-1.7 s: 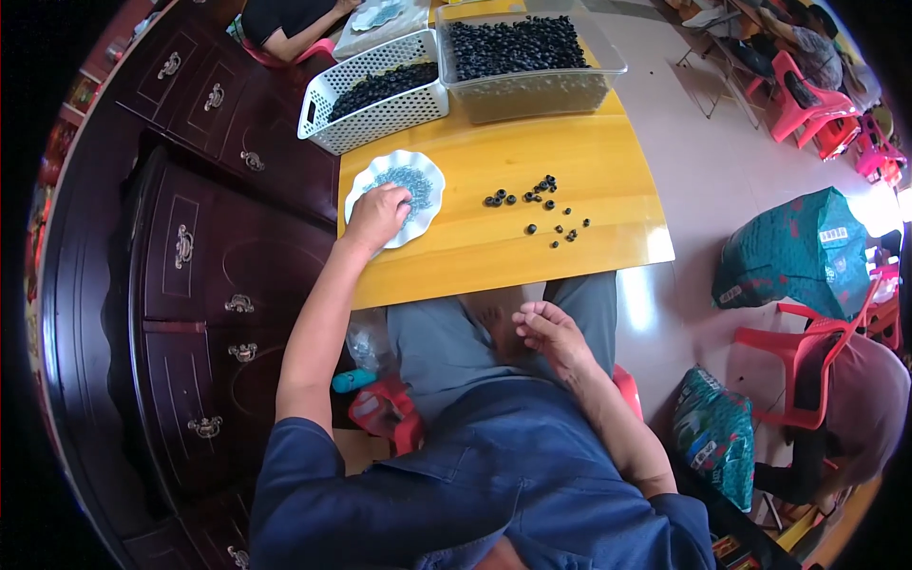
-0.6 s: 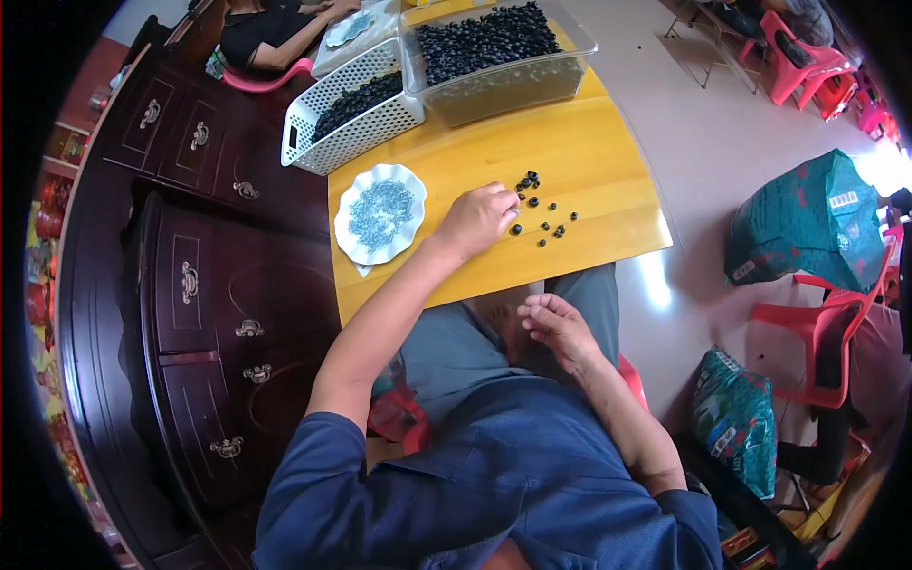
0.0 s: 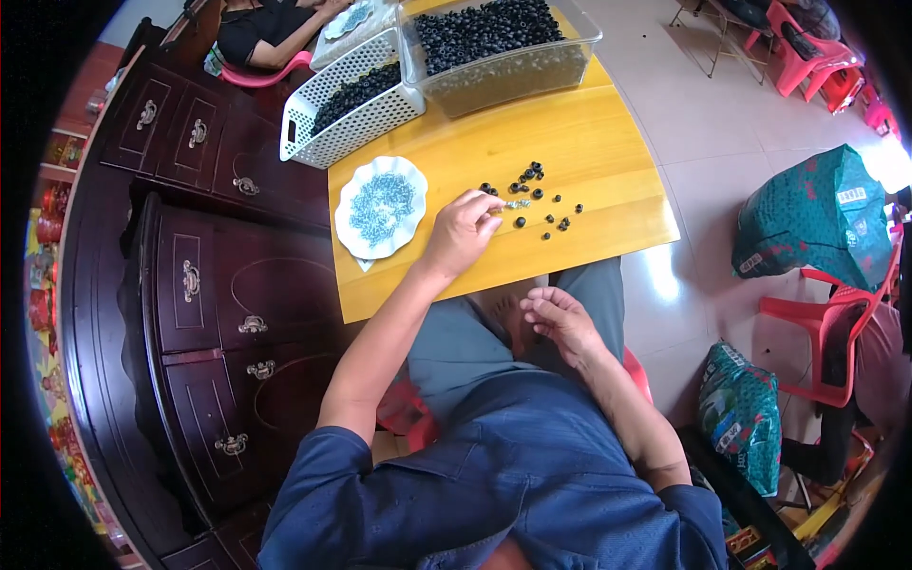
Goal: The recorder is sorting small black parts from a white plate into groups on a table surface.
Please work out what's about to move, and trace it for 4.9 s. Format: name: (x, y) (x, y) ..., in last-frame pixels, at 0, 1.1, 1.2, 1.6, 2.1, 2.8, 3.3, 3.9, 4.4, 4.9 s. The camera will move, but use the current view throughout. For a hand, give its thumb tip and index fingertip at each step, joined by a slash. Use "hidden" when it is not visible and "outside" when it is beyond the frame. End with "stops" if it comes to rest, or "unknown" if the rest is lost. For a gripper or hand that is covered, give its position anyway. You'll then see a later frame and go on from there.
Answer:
black plastic cap: (520, 222) (520, 222) (520, 222) (520, 222) (520, 245) (520, 281) (521, 286) (548, 293) (557, 295) (555, 291)
left hand: (498, 219)/(502, 208) (523, 303)/(518, 299) (522, 305)/(516, 304) (505, 301)/(501, 300) (493, 304)/(491, 304) (500, 286)/(495, 283) (510, 296)/(504, 287) (544, 297)/(541, 284) (551, 240)/(545, 225) (526, 247)/(525, 241)

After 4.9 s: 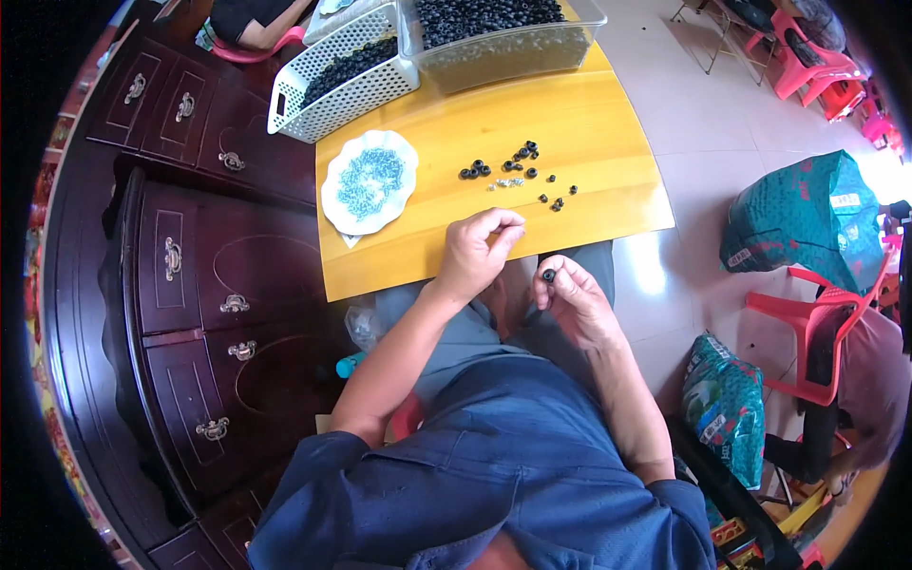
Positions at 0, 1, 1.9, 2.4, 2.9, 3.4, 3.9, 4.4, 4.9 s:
black plastic cap: (549, 275) (520, 282) (508, 297) (510, 312) (500, 305) (514, 282) (532, 227) (493, 218) hidden
left hand: (519, 229)/(519, 223) (510, 291)/(507, 279) (501, 308)/(495, 294) (509, 334)/(515, 298) (509, 328)/(501, 304) (527, 301)/(514, 281) (546, 247)/(534, 226) (496, 233)/(494, 214) (337, 79)/(324, 64)
right hand: (564, 271)/(543, 276) (538, 275)/(517, 280) (524, 292)/(510, 296) (520, 302)/(509, 307) (513, 300)/(498, 307) (523, 276)/(514, 285) (550, 224)/(542, 239) (518, 257)/(512, 265) (521, 262)/(515, 269)

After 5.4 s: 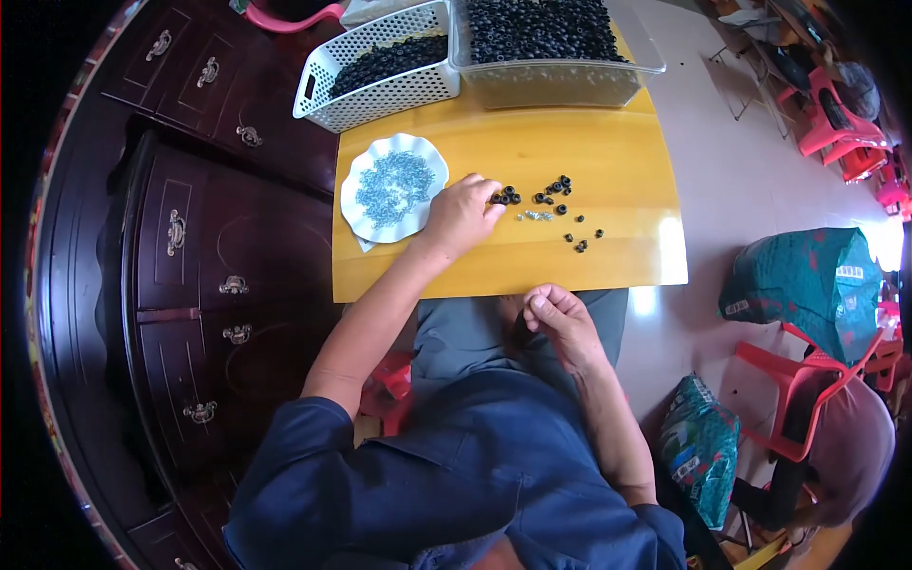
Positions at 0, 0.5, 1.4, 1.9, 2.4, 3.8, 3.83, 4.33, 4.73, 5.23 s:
black plastic cap: (494, 198) (514, 237) (551, 319) (568, 314) (567, 323) (579, 325) (580, 325) (588, 322) (587, 317) (584, 315)
left hand: (499, 205)/(496, 191) (515, 284)/(518, 275) (517, 221)/(514, 209) (513, 260)/(513, 257) (554, 319)/(559, 314) (561, 316)/(570, 308) (562, 312)/(570, 304) (560, 237)/(567, 225) (547, 244)/(546, 239) (560, 312)/(564, 305)
right hand: (539, 297)/(529, 304) (540, 290)/(526, 293) (555, 316)/(547, 307) (570, 316)/(561, 304) (569, 325)/(566, 305) (580, 323)/(573, 310) (582, 323)/(575, 309) (589, 321)/(581, 306) (589, 316)/(581, 302) (589, 313)/(582, 300)

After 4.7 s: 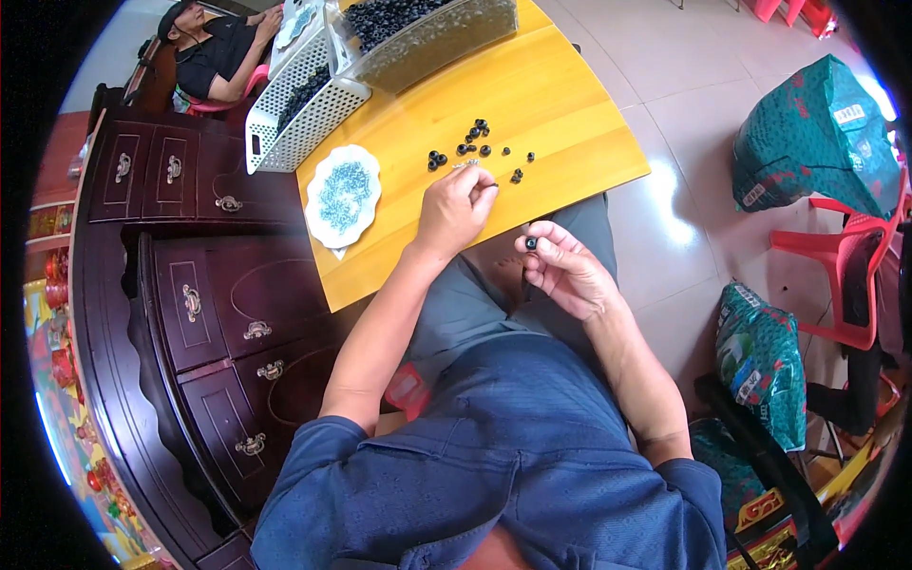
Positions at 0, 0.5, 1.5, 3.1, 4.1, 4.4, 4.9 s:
black plastic cap: (532, 242) (528, 243) (527, 252) (522, 261) (492, 281) (510, 286) (446, 225)
left hand: (491, 190)/(488, 186) (513, 249)/(511, 241) (520, 265)/(514, 253) (524, 277)/(525, 259) (491, 291)/(500, 280) (510, 299)/(520, 284) (447, 234)/(453, 226)
right hand: (546, 244)/(534, 233) (544, 240)/(535, 230) (539, 248)/(533, 239) (533, 260)/(542, 258) (524, 259)/(532, 252) stops

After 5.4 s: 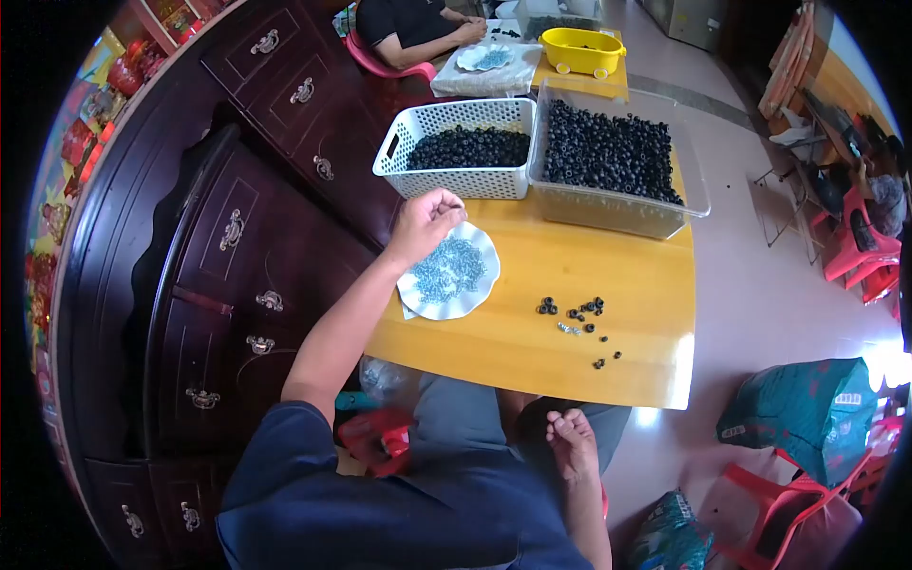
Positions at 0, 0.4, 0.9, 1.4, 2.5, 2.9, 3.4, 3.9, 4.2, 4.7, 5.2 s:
black plastic cap: (543, 309) (543, 309) (543, 309) (543, 309) (554, 385) (557, 409) (560, 409) (561, 410) (559, 411) (554, 423) hidden
left hand: (466, 217)/(464, 216) (475, 172)/(472, 170) (470, 157)/(469, 148) (528, 289)/(529, 280) (560, 423)/(564, 414) (579, 369)/(582, 356) (573, 352)/(576, 342) (553, 332)/(557, 323) (552, 333)/(555, 327) (551, 376)/(552, 372) (546, 415)/(552, 415)
right hand: (560, 420)/(568, 420) (563, 419)/(569, 418) (545, 409)/(542, 395) (541, 416)/(536, 408) (574, 414)/(562, 410) (575, 408)/(560, 406) (577, 408)/(564, 404) (574, 410)/(565, 404) (572, 410)/(563, 405) (563, 417)/(553, 415) (555, 416)/(545, 420)

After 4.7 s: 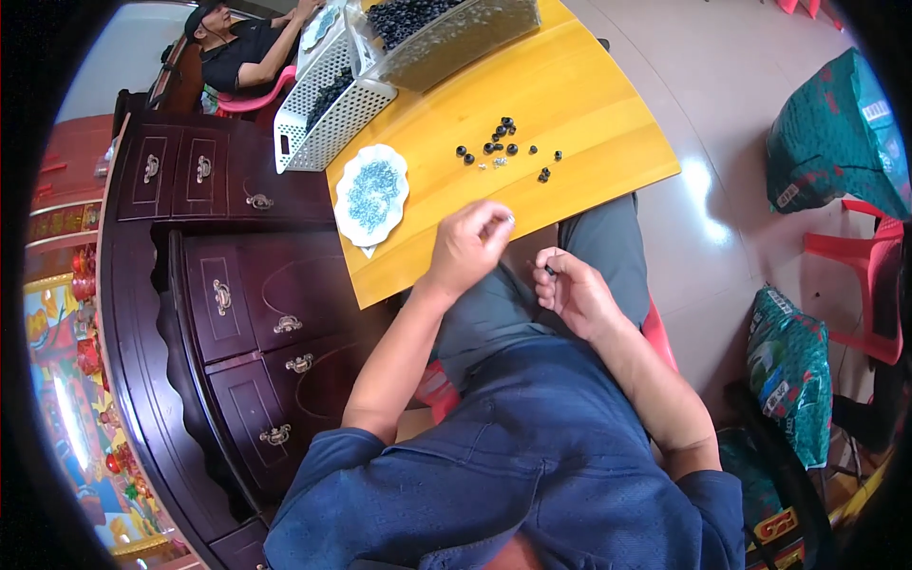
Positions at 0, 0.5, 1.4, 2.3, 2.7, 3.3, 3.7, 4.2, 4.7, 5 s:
left hand: (505, 223)/(504, 218) (524, 264)/(529, 261) (519, 255)/(518, 259) (493, 257)/(498, 261) (491, 264)/(496, 267) (492, 275)/(484, 271) (496, 270)/(493, 267) (493, 261)/(496, 264) (489, 251)/(492, 258) (467, 228)/(463, 232)
right hand: (551, 257)/(540, 261) (537, 261)/(531, 271) (531, 255)/(529, 266) (523, 129)/(533, 127) (532, 143)/(539, 144) (508, 266)/(512, 277) (505, 261)/(507, 276) (506, 261)/(506, 275) (500, 257)/(505, 265) (506, 252)/(506, 261)

